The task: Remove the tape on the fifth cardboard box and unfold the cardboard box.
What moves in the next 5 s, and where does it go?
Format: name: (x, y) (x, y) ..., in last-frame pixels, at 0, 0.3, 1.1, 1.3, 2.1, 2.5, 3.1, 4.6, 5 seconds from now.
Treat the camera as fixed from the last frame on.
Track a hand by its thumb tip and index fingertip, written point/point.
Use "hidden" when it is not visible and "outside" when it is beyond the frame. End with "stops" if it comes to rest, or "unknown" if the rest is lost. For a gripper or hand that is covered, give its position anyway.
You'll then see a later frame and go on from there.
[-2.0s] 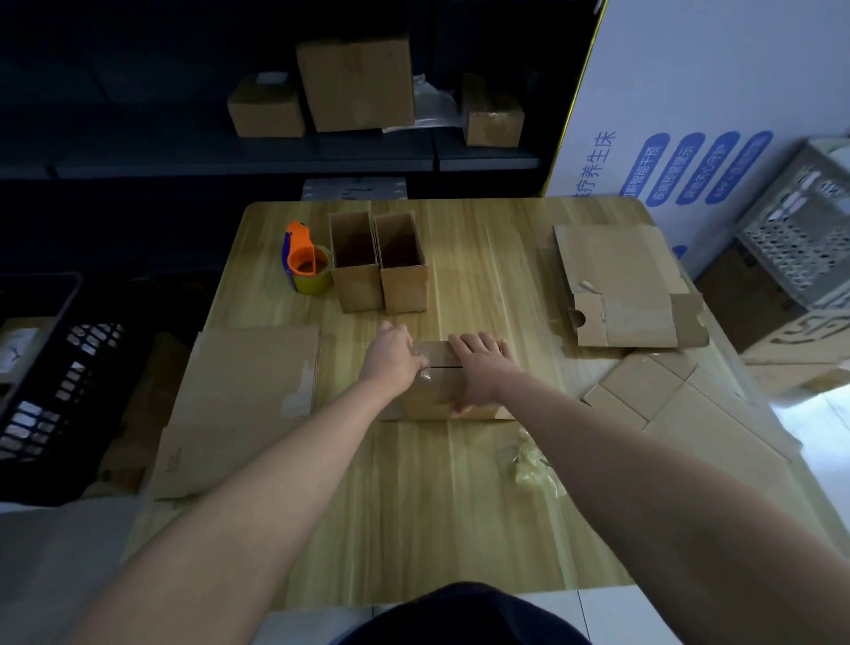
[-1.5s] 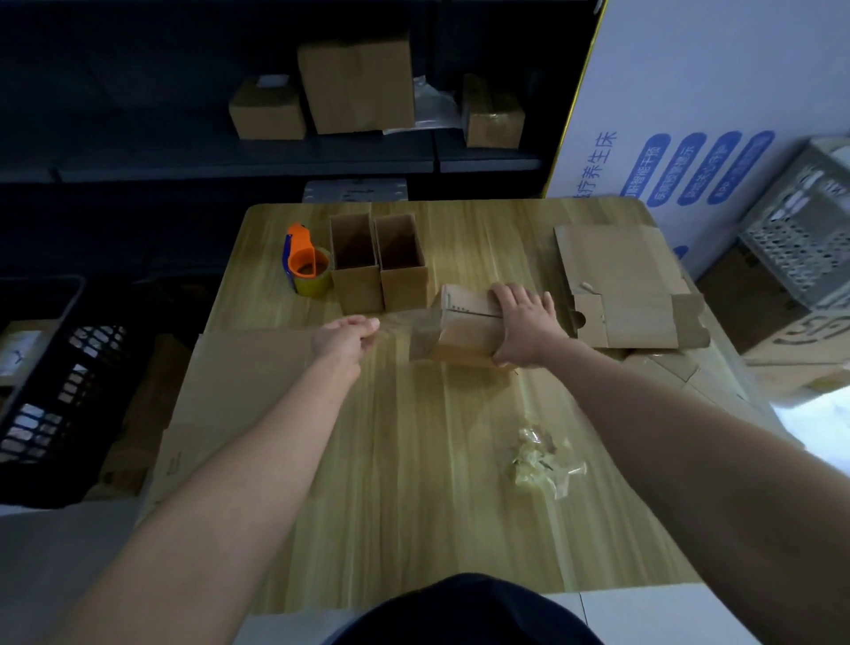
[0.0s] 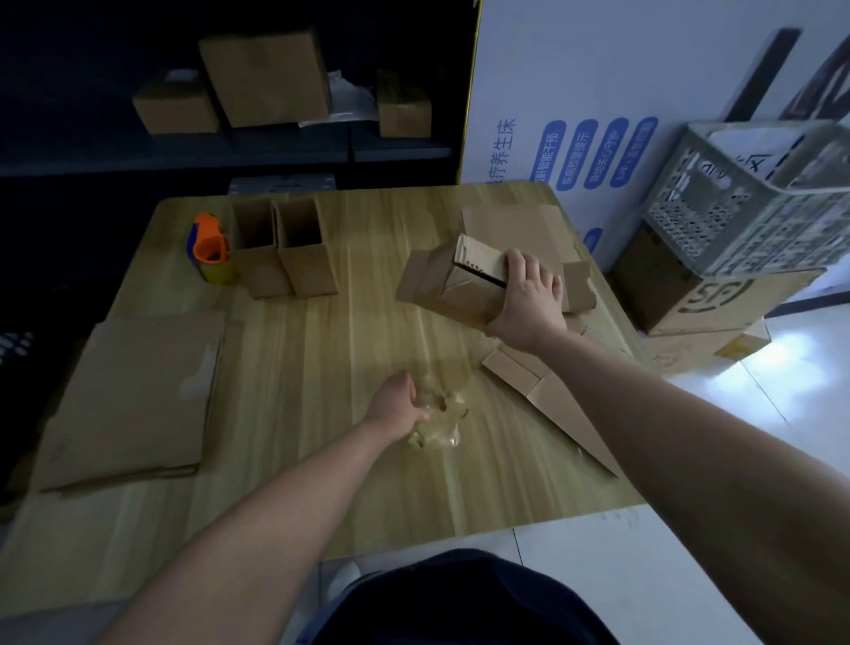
small cardboard box with flaps: (467, 283) (456, 286) (403, 288) (422, 290) (423, 298) (385, 300) (330, 348) (297, 302) (282, 321)
crumpled wad of clear tape: (440, 416) (443, 421) (424, 420) (433, 423) (432, 424) (423, 413) stops
strip of clear tape: (428, 399) (435, 408) (405, 400) (431, 406) (426, 405) hidden hidden hidden hidden
left hand: (429, 414)/(413, 401) (422, 436)/(431, 427) (399, 407)/(398, 408) (419, 419)/(420, 417) (430, 433)/(414, 405) (400, 421)/(395, 415) (297, 328)/(281, 331) (228, 286)/(238, 282) (257, 280)/(242, 296)
right hand: (485, 325)/(506, 254) (474, 327)/(494, 256) (422, 328)/(440, 260) (439, 331)/(463, 260) (437, 337)/(460, 267) (411, 335)/(421, 263) (343, 346)/(359, 297) (330, 299)/(364, 277) (331, 328)/(310, 330)

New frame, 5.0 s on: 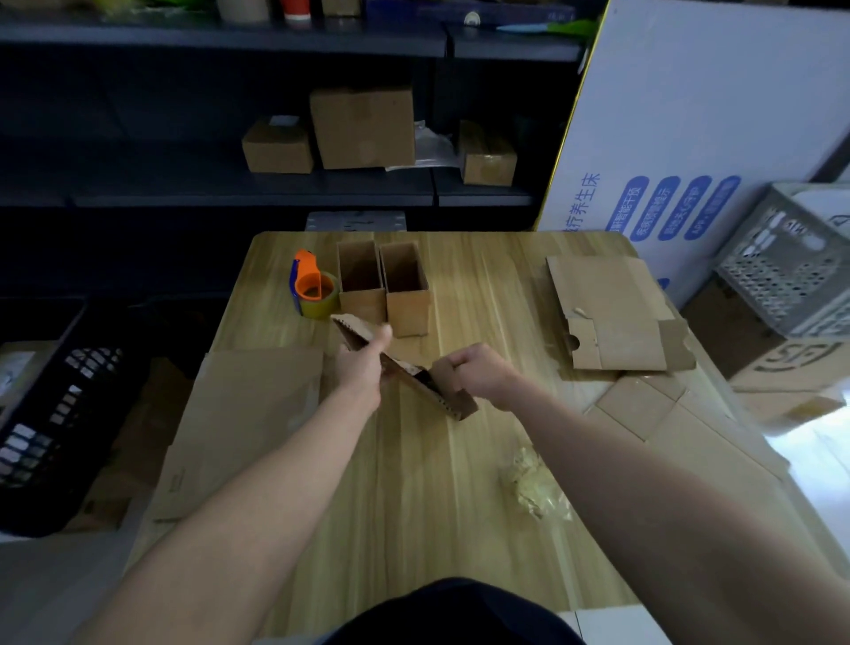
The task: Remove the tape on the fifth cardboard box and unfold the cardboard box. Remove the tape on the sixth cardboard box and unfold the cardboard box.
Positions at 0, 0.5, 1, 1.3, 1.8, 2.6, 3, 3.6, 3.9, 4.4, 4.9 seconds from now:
small cardboard box with flaps: (409, 371) (425, 418) (416, 432) (417, 428) (461, 375) (486, 363) (484, 330) (471, 333) stops
narrow open-top cardboard box: (405, 286) (405, 286) (405, 286) (405, 286) (405, 286) (406, 279) (415, 334) (396, 390) (399, 398) (470, 380) (550, 419)
narrow open-top cardboard box: (361, 279) (361, 279) (361, 279) (361, 279) (361, 279) (356, 272) (364, 326) (346, 371) (341, 372) (340, 384) (340, 384)
left hand: (383, 328)/(358, 339) (387, 402)/(358, 379) (386, 448)/(386, 399) (385, 444)/(387, 389) (422, 376)/(417, 359) (389, 292)/(388, 290) (394, 351)/(396, 348) (367, 415)/(378, 406) (358, 408)/(372, 385) (447, 435)/(428, 357) (518, 425)/(511, 392)
right hand: (455, 381)/(434, 382) (450, 416)/(473, 400) (440, 450)/(447, 402) (441, 448)/(452, 386) (496, 365)/(511, 345) (504, 386)/(501, 346) (498, 356)/(494, 322) (380, 411)/(396, 396) (400, 423)/(396, 415) (514, 347)/(505, 369) (609, 382)/(591, 396)

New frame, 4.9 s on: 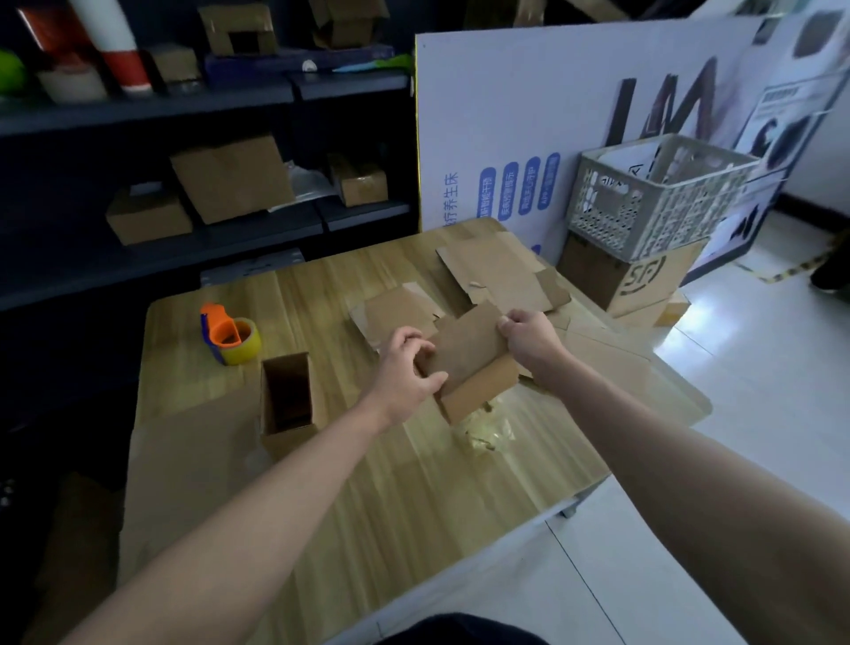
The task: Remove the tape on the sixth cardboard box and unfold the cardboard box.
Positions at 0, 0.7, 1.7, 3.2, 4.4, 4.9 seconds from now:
narrow open-top cardboard box: (470, 362) (479, 425) (436, 373) (401, 433) (397, 417) (403, 420)
left hand: (445, 370)/(432, 348) (467, 426)/(456, 376) (383, 329)/(377, 337) (375, 416)/(374, 416) (364, 403)/(367, 392) (381, 404)/(380, 404)
right hand: (500, 315)/(493, 332) (509, 373)/(505, 373) (466, 334)/(472, 349) (419, 403)/(430, 415) (401, 374)/(404, 388) (406, 403)/(430, 378)

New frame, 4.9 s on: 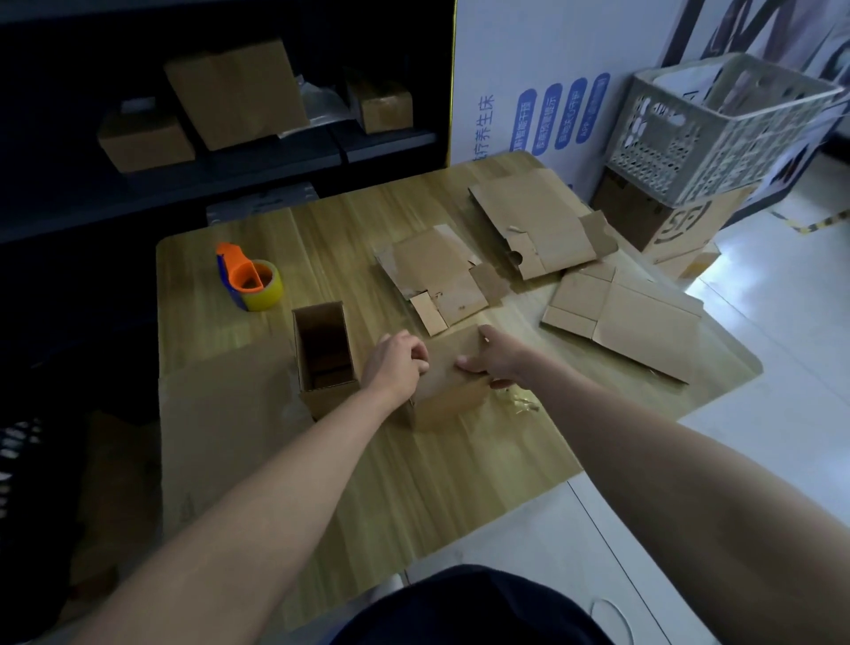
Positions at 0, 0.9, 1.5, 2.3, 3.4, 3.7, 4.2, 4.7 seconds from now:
narrow open-top cardboard box: (448, 376) (444, 355) (448, 340) (496, 338) (629, 305) (623, 294) (605, 301) (486, 318)
crumpled wad of clear tape: (522, 400) (522, 400) (522, 400) (522, 400) (522, 400) (522, 400) (541, 391) (534, 389)
strip of clear tape: hidden (413, 330) (432, 314) (490, 319) (443, 306) (537, 358) (541, 377) hidden
left hand: (425, 360)/(425, 360) (397, 312)/(398, 312) (387, 310)/(387, 291) (490, 310)/(468, 317) (421, 301)/(422, 293) (524, 339)/(527, 344) (552, 401)/(542, 361) (461, 275)/(431, 293)
right hand: (452, 360)/(474, 333) (473, 328)/(482, 330) (445, 356)/(454, 279) (495, 362)/(507, 285) (646, 336)/(672, 281) (634, 330)/(669, 269) (620, 341)/(650, 278) (518, 345)/(501, 270)

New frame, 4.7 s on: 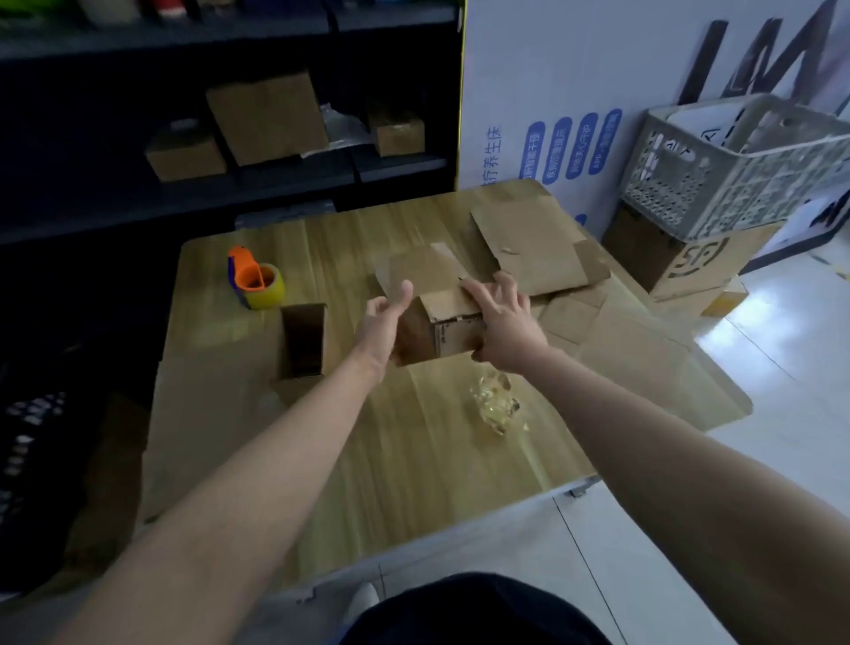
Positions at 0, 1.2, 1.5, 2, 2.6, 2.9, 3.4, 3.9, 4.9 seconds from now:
narrow open-top cardboard box: (445, 326) (423, 325) (451, 296) (443, 300) (435, 296) (428, 278) (417, 286) (419, 262) (424, 306)
left hand: (413, 280)/(400, 300) (385, 290)/(361, 275) (402, 316)/(388, 304) (405, 304)/(391, 286) (366, 272)/(368, 271) (445, 315)/(428, 294) (431, 319)/(417, 301) (432, 335)/(440, 324) (389, 289)/(388, 312)
right hand: (477, 355)/(464, 282) (434, 301)/(448, 324) (470, 275)/(475, 315) (469, 277)/(474, 321) (462, 280)/(468, 319) (458, 268)/(460, 298) (441, 275)/(442, 309) (450, 258)/(424, 289) (437, 294)/(438, 310)

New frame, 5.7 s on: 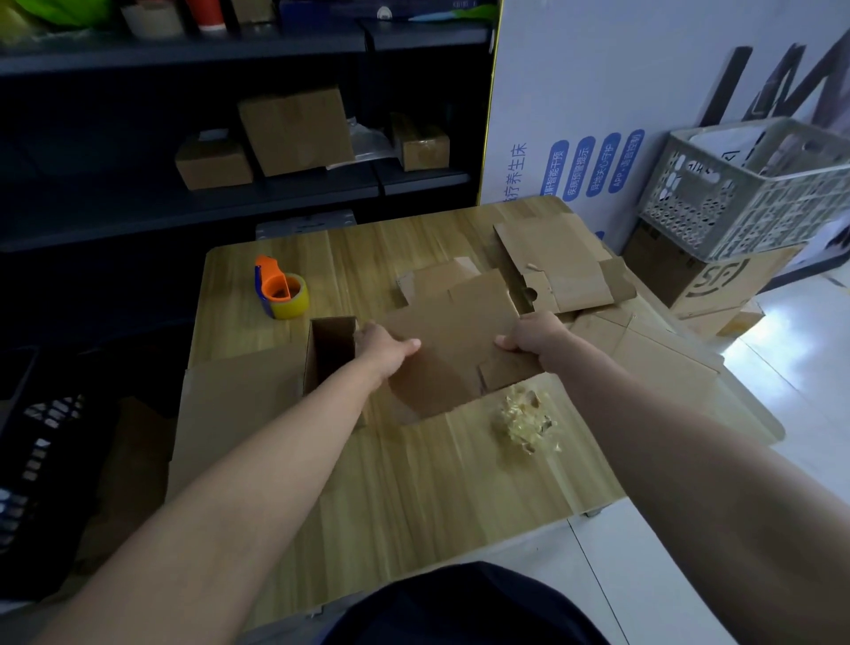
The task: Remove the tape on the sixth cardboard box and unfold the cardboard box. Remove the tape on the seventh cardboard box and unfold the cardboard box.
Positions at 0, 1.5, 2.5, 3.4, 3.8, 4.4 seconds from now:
narrow open-top cardboard box: (449, 346) (424, 442) (359, 403) stops
narrow open-top cardboard box: (332, 352) (332, 352) (370, 295) (437, 387) (446, 437) (411, 381)
left hand: (416, 341)/(373, 324) (403, 481)/(416, 426) (361, 429)/(376, 392) (433, 380)/(403, 342) (422, 452)/(426, 394) (364, 347)/(376, 368)
right hand: (494, 339)/(503, 336) (467, 399)/(462, 398) (419, 295)/(416, 295) (454, 339)/(466, 315) (461, 429)/(455, 358) (449, 357)/(449, 348)

